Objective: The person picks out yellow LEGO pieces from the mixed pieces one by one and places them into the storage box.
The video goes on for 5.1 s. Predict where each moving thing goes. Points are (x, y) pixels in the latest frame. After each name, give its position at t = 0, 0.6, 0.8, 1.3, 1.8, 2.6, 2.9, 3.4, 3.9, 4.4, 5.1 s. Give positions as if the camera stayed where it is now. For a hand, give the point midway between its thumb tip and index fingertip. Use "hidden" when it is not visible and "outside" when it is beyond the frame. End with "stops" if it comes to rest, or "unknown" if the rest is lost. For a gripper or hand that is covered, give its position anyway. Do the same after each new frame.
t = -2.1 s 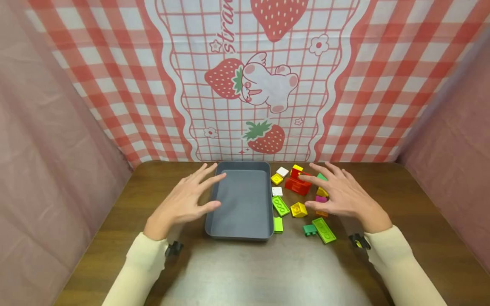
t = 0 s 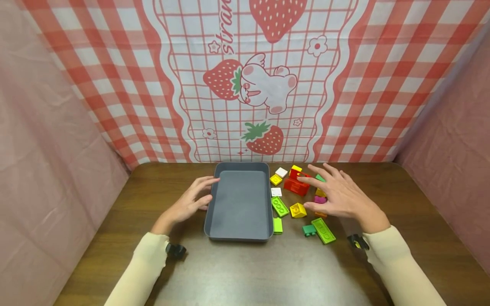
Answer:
left hand: (220, 188) (223, 196) (224, 197) (223, 201) stops

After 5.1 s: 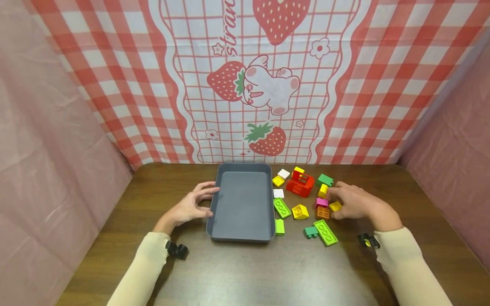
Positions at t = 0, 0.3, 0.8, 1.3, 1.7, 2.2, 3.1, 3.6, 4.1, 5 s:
flat yellow square LEGO piece: (335, 207) (335, 207) (335, 206) (335, 207) (335, 207) (335, 207) (335, 197) (330, 195) (328, 194) (327, 181)
right hand: (333, 209) (332, 210) (331, 211) (332, 211) (332, 212) (333, 212) (331, 202) (327, 201) (324, 201) (324, 188)

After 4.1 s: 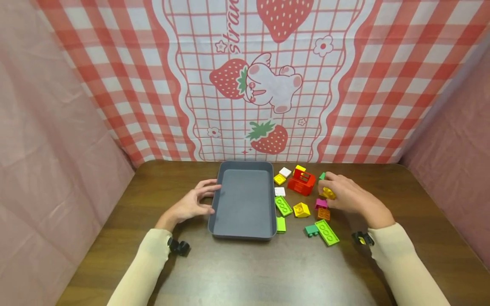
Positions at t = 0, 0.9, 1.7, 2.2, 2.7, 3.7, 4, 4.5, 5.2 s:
flat yellow square LEGO piece: (329, 193) (328, 180) (314, 183) (308, 181) (297, 181) (278, 179) (273, 176) (264, 170) (259, 165)
right hand: (326, 200) (325, 186) (312, 189) (308, 187) (297, 186) (279, 184) (275, 181) (266, 175) (262, 170)

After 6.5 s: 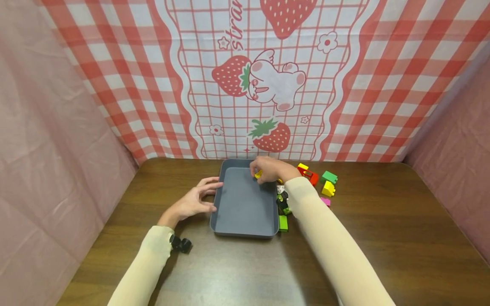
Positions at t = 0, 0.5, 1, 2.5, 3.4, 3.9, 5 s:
right hand: (261, 180) (260, 182) (261, 184) (257, 183) (257, 173) (259, 171) (274, 170)

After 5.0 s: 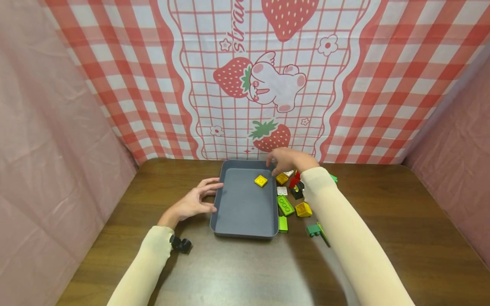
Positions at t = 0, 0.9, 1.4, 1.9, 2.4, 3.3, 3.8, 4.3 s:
right hand: (274, 171) (287, 169) (293, 168) (294, 167) (297, 171) (298, 174) stops

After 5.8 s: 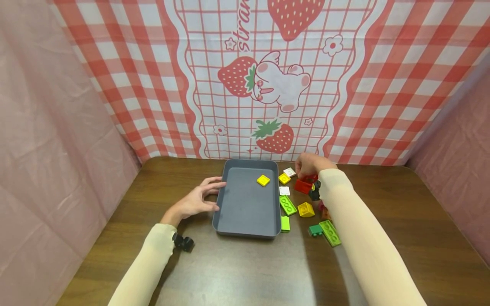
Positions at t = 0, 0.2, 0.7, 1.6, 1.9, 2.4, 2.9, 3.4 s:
right hand: (304, 177) (304, 176) (303, 170) (302, 166) (301, 164) (302, 161) (301, 163) (297, 165)

